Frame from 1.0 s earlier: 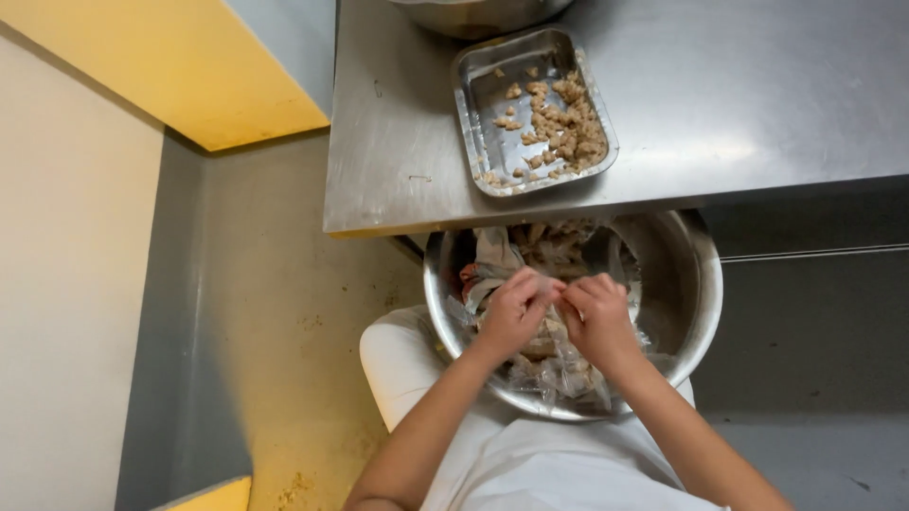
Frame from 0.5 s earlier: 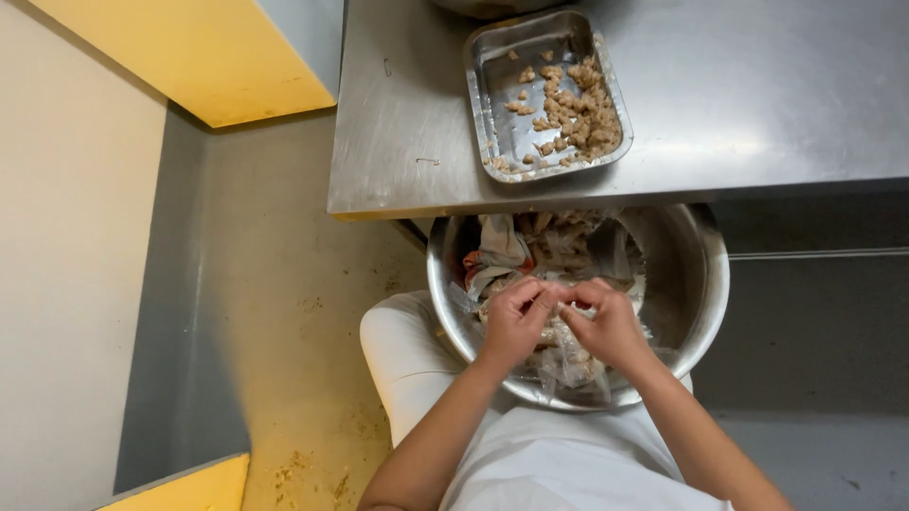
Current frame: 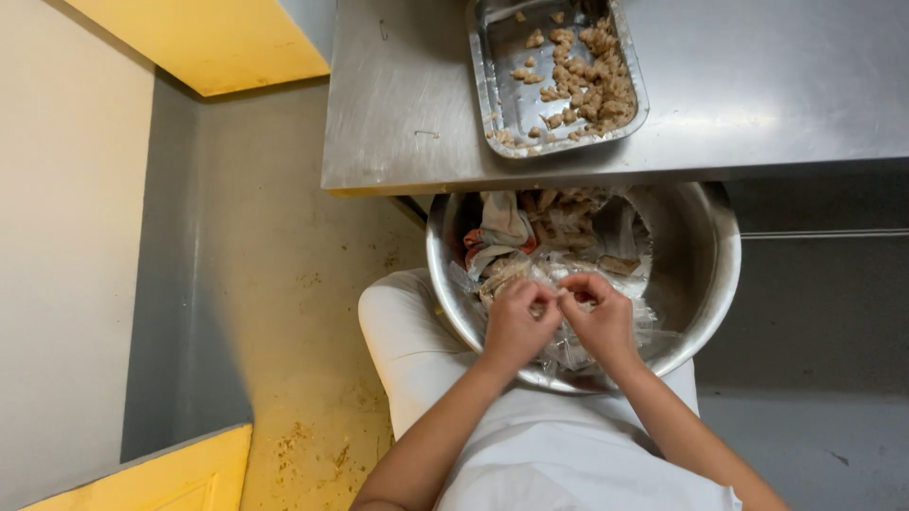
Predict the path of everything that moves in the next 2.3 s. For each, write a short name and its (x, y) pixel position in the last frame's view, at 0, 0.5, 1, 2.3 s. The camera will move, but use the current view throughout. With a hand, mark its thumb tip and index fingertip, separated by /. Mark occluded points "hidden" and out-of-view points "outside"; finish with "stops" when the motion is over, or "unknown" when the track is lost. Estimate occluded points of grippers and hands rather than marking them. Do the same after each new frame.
left hand: (555, 306)/(553, 306) (546, 301)/(546, 295) (519, 233)/(516, 213) (552, 101)/(524, 13)
right hand: (560, 294)/(561, 283) (565, 298)/(555, 291) (566, 268)/(553, 269) (615, 257)/(616, 250)

